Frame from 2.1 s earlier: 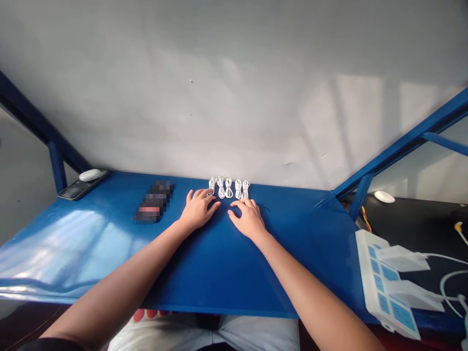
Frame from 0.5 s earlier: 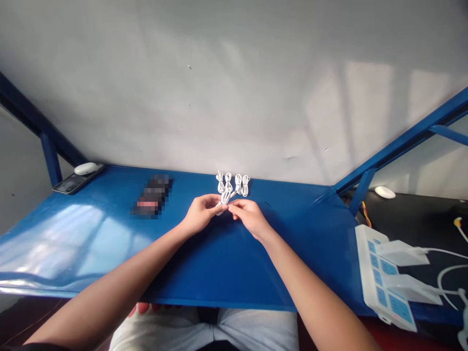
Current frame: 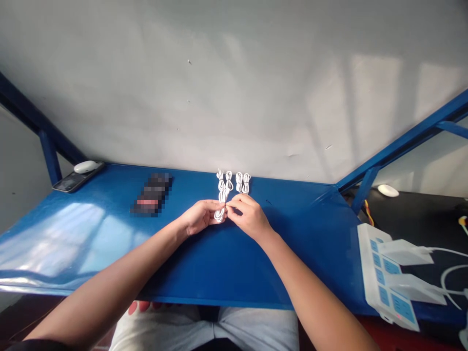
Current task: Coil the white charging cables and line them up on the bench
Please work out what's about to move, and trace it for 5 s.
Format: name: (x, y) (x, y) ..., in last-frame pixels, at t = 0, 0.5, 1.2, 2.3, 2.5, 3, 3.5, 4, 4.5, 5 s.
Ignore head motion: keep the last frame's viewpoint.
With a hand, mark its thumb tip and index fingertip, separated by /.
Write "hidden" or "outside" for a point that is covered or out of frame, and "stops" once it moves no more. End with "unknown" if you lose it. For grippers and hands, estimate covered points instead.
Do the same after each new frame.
white charging cable: (222, 207) (227, 203) (229, 209) (235, 226) (235, 230) (236, 239) (237, 248) stops
left hand: (226, 205)/(225, 207) (227, 205)/(223, 201) (232, 215)/(233, 209) (233, 233)/(231, 228) (232, 234)/(234, 231) (234, 247)/(237, 238) (240, 259)/(240, 241) (224, 200)/(228, 189) (228, 205)/(225, 187) (217, 192)/(213, 187)
right hand: (230, 207)/(225, 211) (230, 202)/(230, 203) (233, 202)/(235, 204) (277, 188)/(276, 187) (278, 194)/(277, 193) (266, 190)/(262, 185) (245, 194)/(243, 187) (241, 195)/(239, 189) (245, 193)/(243, 190) (246, 193)/(244, 190)

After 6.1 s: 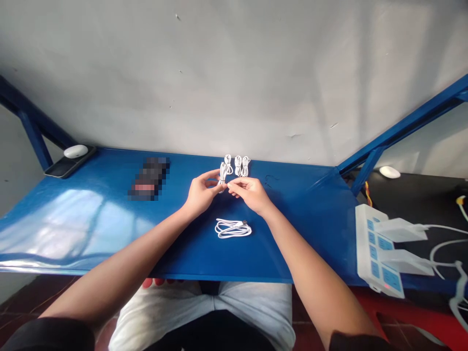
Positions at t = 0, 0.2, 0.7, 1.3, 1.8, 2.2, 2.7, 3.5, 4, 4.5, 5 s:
white charging cable: (222, 176) (223, 180) (227, 184) (227, 182) (224, 182) (227, 192) (227, 190) (233, 198) (234, 204) (234, 206) (236, 210)
black twist tie: hidden hidden hidden hidden hidden hidden hidden hidden (243, 177) (281, 177) (274, 170)
left hand: (228, 185)/(223, 173) (231, 190)/(227, 182) (228, 188)/(233, 186) (228, 188)/(227, 184) (226, 185)/(228, 184) (230, 194)/(231, 191) (231, 196)/(225, 191) (230, 202)/(234, 196) (230, 204)/(235, 200) (228, 210)/(237, 204) (235, 213)/(242, 208)
right hand: (228, 185)/(227, 187) (228, 186)/(228, 186) (232, 186)/(230, 187) (231, 187)/(231, 190) (230, 191)/(230, 193) (241, 193)/(239, 195) (239, 189)/(236, 191) (255, 181)/(256, 184) (246, 179)/(247, 181) (287, 173)/(286, 173) (281, 170)/(281, 171)

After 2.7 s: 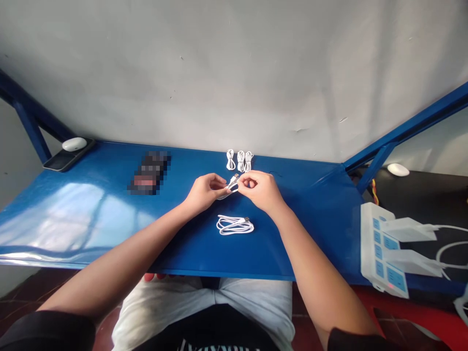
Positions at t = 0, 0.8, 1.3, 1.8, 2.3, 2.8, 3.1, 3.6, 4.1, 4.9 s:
white charging cable: (230, 186) (235, 194) (236, 201) (235, 203) (238, 207) (235, 205) (235, 204) (234, 203) (234, 201) (232, 199)
black twist tie: hidden hidden (246, 173) (285, 173) (278, 166) (272, 164) stops
left hand: (233, 192)/(227, 186) (232, 198)/(236, 192) (232, 200)/(237, 197) (230, 206)/(238, 201) (237, 209)/(244, 204) (233, 201)/(236, 202) (233, 201)/(235, 199) (228, 199)/(231, 200) (232, 214)/(233, 198) (227, 205)/(233, 197)
right hand: (241, 184)/(239, 187) (258, 177)/(259, 180) (249, 175)/(250, 177) (291, 169)/(290, 169) (285, 166)/(285, 167) (246, 200)/(241, 189) (245, 200)/(242, 200) (246, 202)/(243, 200) (247, 201)/(246, 200) (247, 210)/(241, 192)

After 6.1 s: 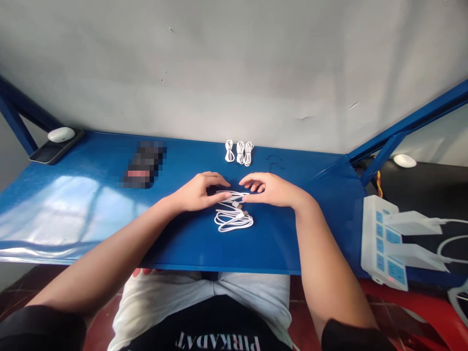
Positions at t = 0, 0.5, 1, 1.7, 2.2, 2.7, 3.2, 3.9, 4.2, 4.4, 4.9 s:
white charging cable: (230, 151) (230, 151) (231, 157) (233, 171) (226, 167) (230, 171) (227, 177) (235, 180) (230, 171) stops
left hand: (229, 196)/(232, 188) (232, 148)/(225, 151) (236, 156)/(236, 158) (234, 178)/(236, 168) (231, 176)/(229, 165) (234, 180)/(229, 169) (228, 176)/(232, 178) (229, 182)/(235, 178) (233, 179)/(232, 172) (230, 175)/(233, 176) (233, 179)/(230, 171)
right hand: (243, 200)/(238, 187) (246, 178)/(244, 181) (242, 170)/(240, 170) (235, 171)/(235, 173) (233, 173)/(233, 175) (233, 176)/(234, 178) (239, 177)/(232, 181) (233, 175)/(234, 178) (236, 172)/(235, 178) (242, 173)/(234, 179) (234, 172)/(233, 176)

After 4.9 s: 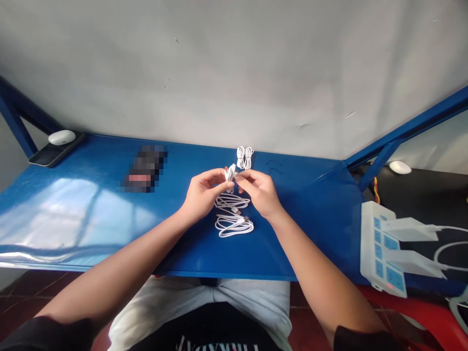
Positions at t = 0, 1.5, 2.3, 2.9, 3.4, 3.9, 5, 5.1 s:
right hand: (236, 178)/(235, 182) (235, 180)/(235, 185) (241, 180)/(236, 182) (243, 177)/(241, 175) (239, 185)/(234, 188) (237, 190)/(237, 190) (238, 185)/(234, 190) (238, 185)/(233, 190)

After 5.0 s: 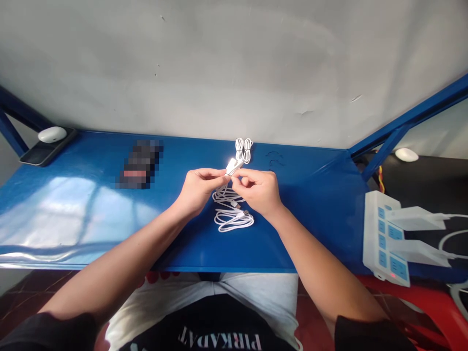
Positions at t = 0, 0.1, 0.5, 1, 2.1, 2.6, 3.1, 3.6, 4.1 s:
white charging cable: (233, 169) (232, 169) (230, 169) (229, 170) (230, 176) (230, 179) (229, 182) stops
black twist tie: hidden hidden hidden hidden hidden (285, 163) (296, 163) stops
left hand: (231, 178)/(230, 173) (231, 178)/(228, 173) (230, 177)/(226, 173) (230, 177)/(226, 173) (228, 180)/(228, 175) (229, 184)/(232, 180) (226, 186)/(229, 178) (231, 188)/(232, 186) (228, 174)/(229, 173)
right hand: (236, 179)/(232, 184) (236, 178)/(231, 184) (234, 177)/(232, 180) (234, 173)/(235, 175) (269, 157)/(267, 163) (289, 158)/(287, 160) (300, 165)/(298, 167) (301, 162)/(297, 165) (253, 163)/(242, 155)

